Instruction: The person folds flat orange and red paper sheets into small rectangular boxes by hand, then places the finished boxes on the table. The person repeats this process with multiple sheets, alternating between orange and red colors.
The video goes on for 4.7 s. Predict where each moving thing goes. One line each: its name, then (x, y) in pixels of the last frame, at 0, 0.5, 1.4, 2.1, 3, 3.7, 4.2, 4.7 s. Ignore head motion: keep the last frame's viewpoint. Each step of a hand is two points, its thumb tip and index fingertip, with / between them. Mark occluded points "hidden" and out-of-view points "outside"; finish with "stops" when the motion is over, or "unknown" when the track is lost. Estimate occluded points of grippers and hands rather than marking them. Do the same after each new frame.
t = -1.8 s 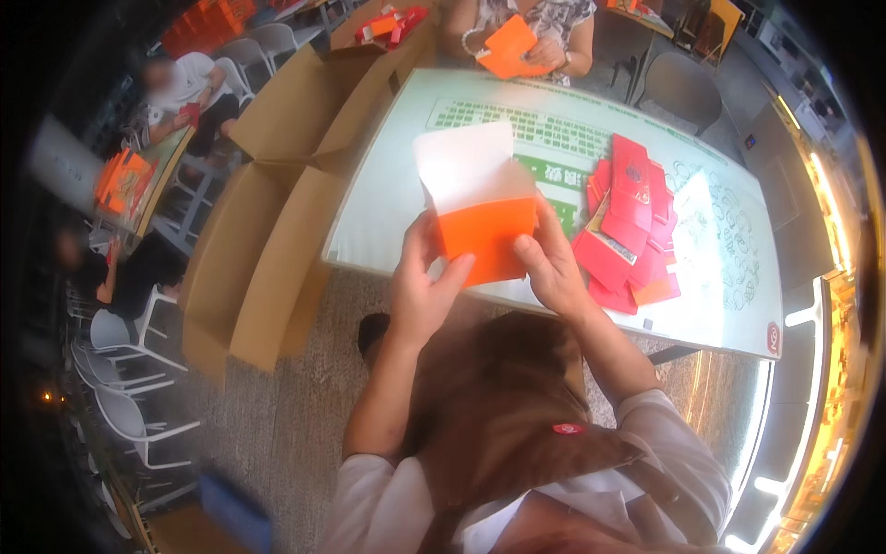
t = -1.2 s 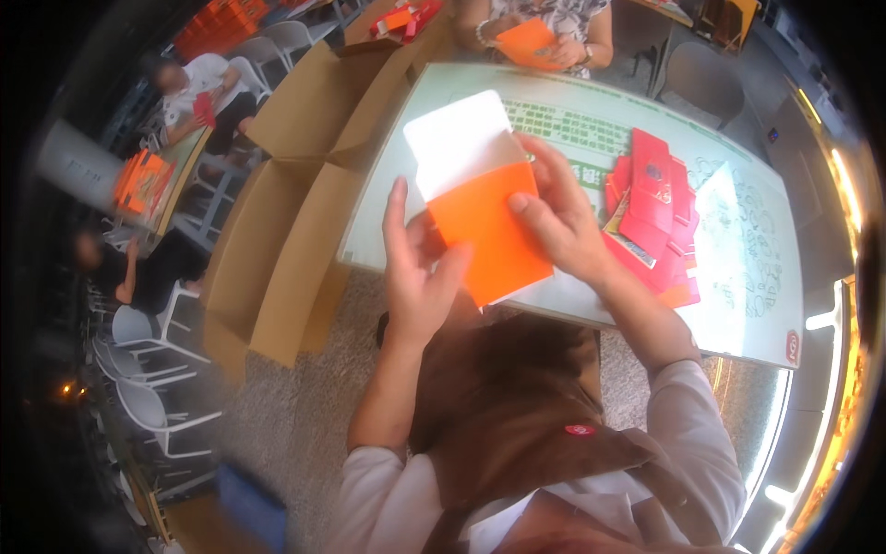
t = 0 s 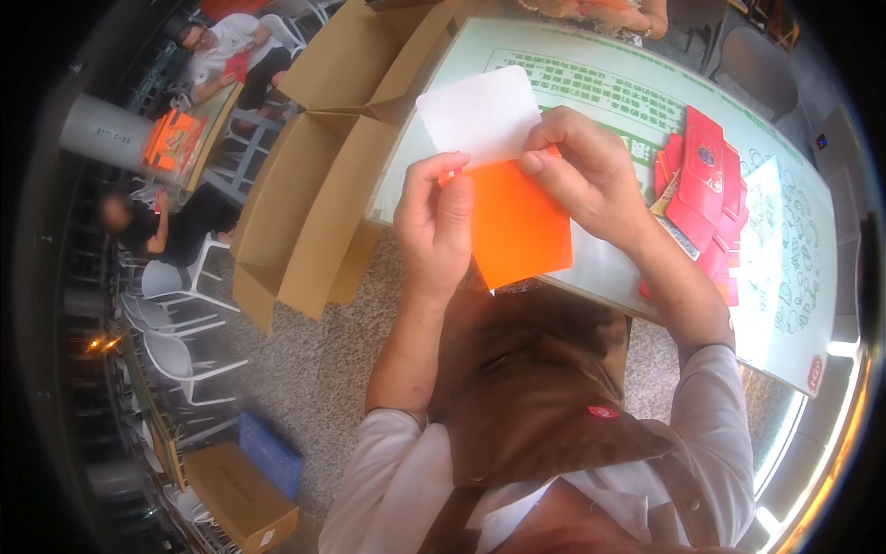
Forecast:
orange paper box: (509, 208) (504, 217) (520, 244) (512, 262) (515, 249) (510, 231) (483, 247) (483, 270)
left hand: (461, 181)/(464, 162) (449, 177)/(457, 172) (476, 189)/(464, 147) (475, 187)/(491, 178) (476, 180)/(486, 182) (482, 222)/(475, 182) (469, 257)/(427, 188) (471, 277)/(440, 219)
right hand: (528, 159)/(535, 152) (525, 164)/(540, 169) (536, 149)/(532, 146) (534, 155)/(530, 170) (525, 180)/(523, 180) (535, 154)/(525, 140) (502, 189)/(467, 167) (510, 166)/(472, 162)

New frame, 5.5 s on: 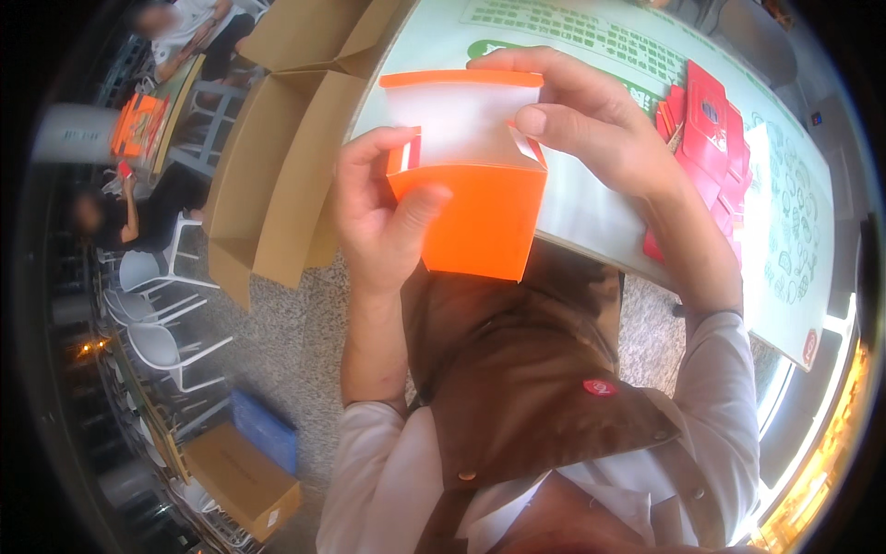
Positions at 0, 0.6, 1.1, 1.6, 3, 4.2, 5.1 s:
orange paper box: (471, 197) (495, 194) (500, 185) (516, 176) (505, 200) (494, 212) (485, 206)
left hand: (451, 195)/(403, 130) (479, 188)/(437, 132) (495, 175)/(442, 112) (513, 165)/(477, 101) (490, 184)/(429, 104) (475, 193)/(428, 134) (474, 200)/(426, 110)
right hand: (521, 117)/(485, 75) (562, 111)/(499, 83) (545, 107)/(514, 88) (545, 97)/(519, 78) (563, 103)/(511, 88) (538, 123)/(491, 127) (532, 144)/(488, 132)

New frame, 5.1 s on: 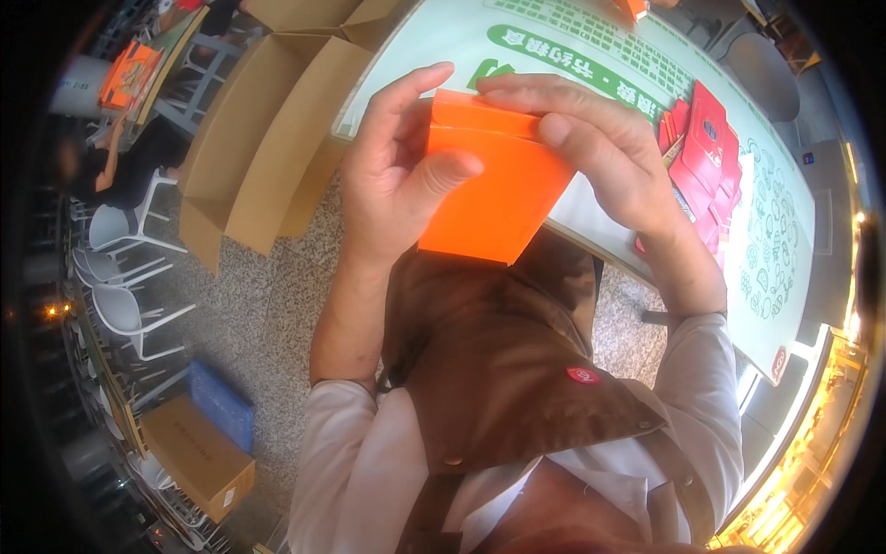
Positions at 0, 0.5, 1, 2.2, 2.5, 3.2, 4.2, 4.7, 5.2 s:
orange paper box: (491, 180) (485, 185) (489, 173) (480, 174) (469, 159) (476, 150) (476, 156) (458, 181) (206, 138)
left hand: (483, 171)/(444, 72) (478, 171)/(452, 86) (484, 168)/(456, 85) (470, 142)/(448, 84) (423, 123)/(401, 77) (449, 140)/(414, 84) (429, 116)/(419, 84) (429, 182)/(433, 150) (407, 200)/(412, 195)
right hand: (551, 124)/(506, 105) (543, 128)/(500, 109) (553, 105)/(522, 99) (530, 125)/(505, 100) (533, 123)/(538, 63) (553, 103)/(553, 93) (528, 109)/(519, 78) (524, 103)/(514, 77) (509, 131)/(507, 117)

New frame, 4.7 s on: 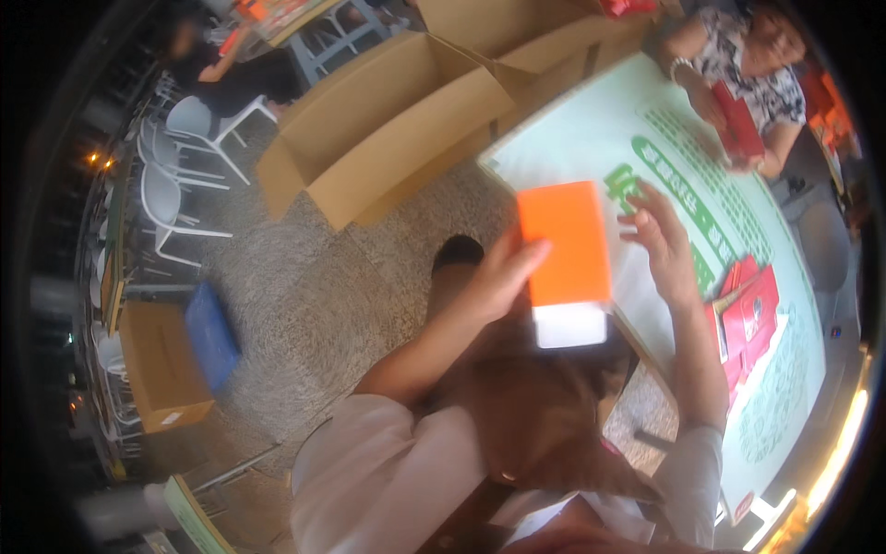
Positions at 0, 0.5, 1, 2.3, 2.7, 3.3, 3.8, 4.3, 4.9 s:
orange paper box: (565, 252) (345, 95) hidden hidden hidden hidden hidden hidden hidden
red paper box with round emblem: (752, 313) (752, 313) (752, 313) (751, 302) (776, 309) (660, 247) (656, 269) (646, 249) (598, 309)
left hand: (546, 242)/(552, 216) (500, 246)/(503, 242) (535, 275)/(538, 281) (577, 303)/(580, 306) (577, 301)/(580, 302) (620, 264)/(619, 219) (644, 332)/(655, 242) (616, 257)/(611, 207) (546, 266)/(559, 255)
right hand: (642, 212)/(638, 186) (614, 227)/(615, 214) (658, 295)/(670, 267) (761, 320)/(765, 325) (794, 322)/(791, 323) (673, 286)/(696, 270) (641, 306)/(692, 257) (657, 307)/(672, 273) (656, 344)/(638, 332)

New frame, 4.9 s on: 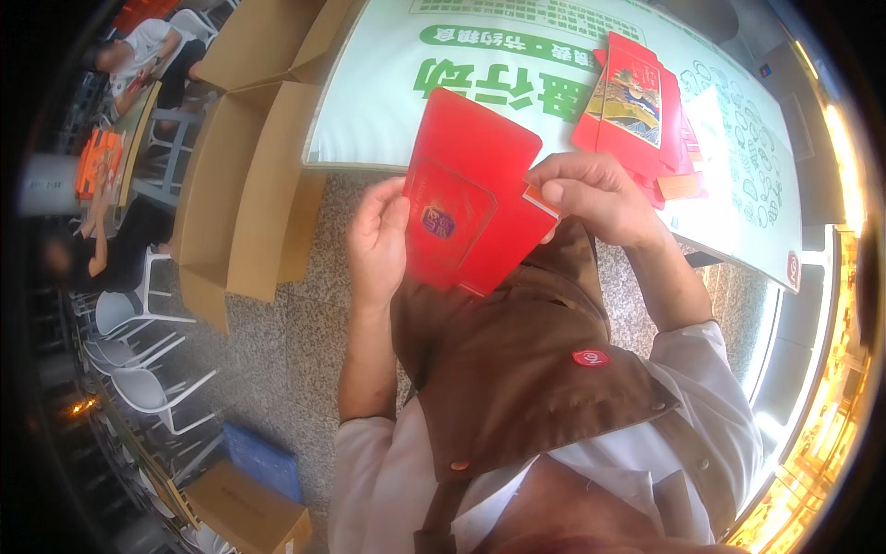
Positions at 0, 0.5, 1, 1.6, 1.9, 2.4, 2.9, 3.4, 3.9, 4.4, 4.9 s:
red paper box with round emblem: (468, 198) (492, 245) (505, 249) (510, 255) (520, 257) (497, 236) (472, 233) (483, 234) (460, 251) (462, 260) (465, 254)
left hand: (403, 199)/(408, 181) (437, 227)/(443, 216) (451, 227)/(458, 213) (465, 242)/(460, 226) (467, 236)/(467, 223) (441, 230)/(437, 221) (422, 235)/(429, 232) (429, 233)/(436, 231) (451, 218)/(468, 223) (457, 244)/(481, 222) (453, 340)/(454, 220)
right hand: (546, 185)/(524, 188) (542, 240)/(515, 229) (541, 226)/(516, 218) (555, 247)/(524, 235) (560, 247)/(532, 232) (560, 228)/(533, 225) (539, 247)/(514, 245) (534, 235)/(511, 241) (502, 228)/(472, 201) (484, 252)/(472, 242) (483, 257)/(469, 234)

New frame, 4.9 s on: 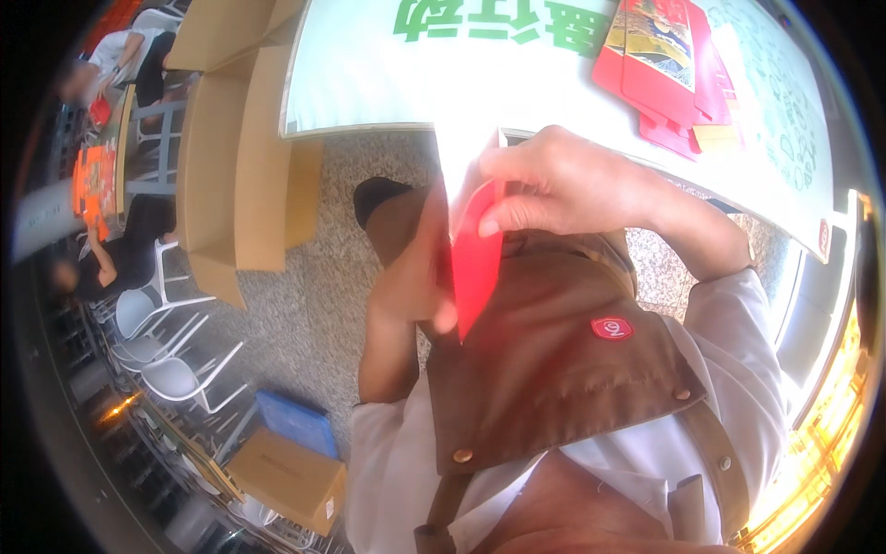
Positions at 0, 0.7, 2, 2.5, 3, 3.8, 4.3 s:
red paper box with round emblem: (473, 235) (446, 172) (415, 2) outside (465, 2) (453, 33) (471, 69)
left hand: (467, 328)/(463, 176) (450, 189)/(425, 145) (390, 23)/outside (359, 1)/outside (404, 1)/outside (383, 44)/outside (401, 60)/(367, 12)
right hand: (497, 228)/(480, 200) (482, 175)/(467, 114) outside outside outside outside outside

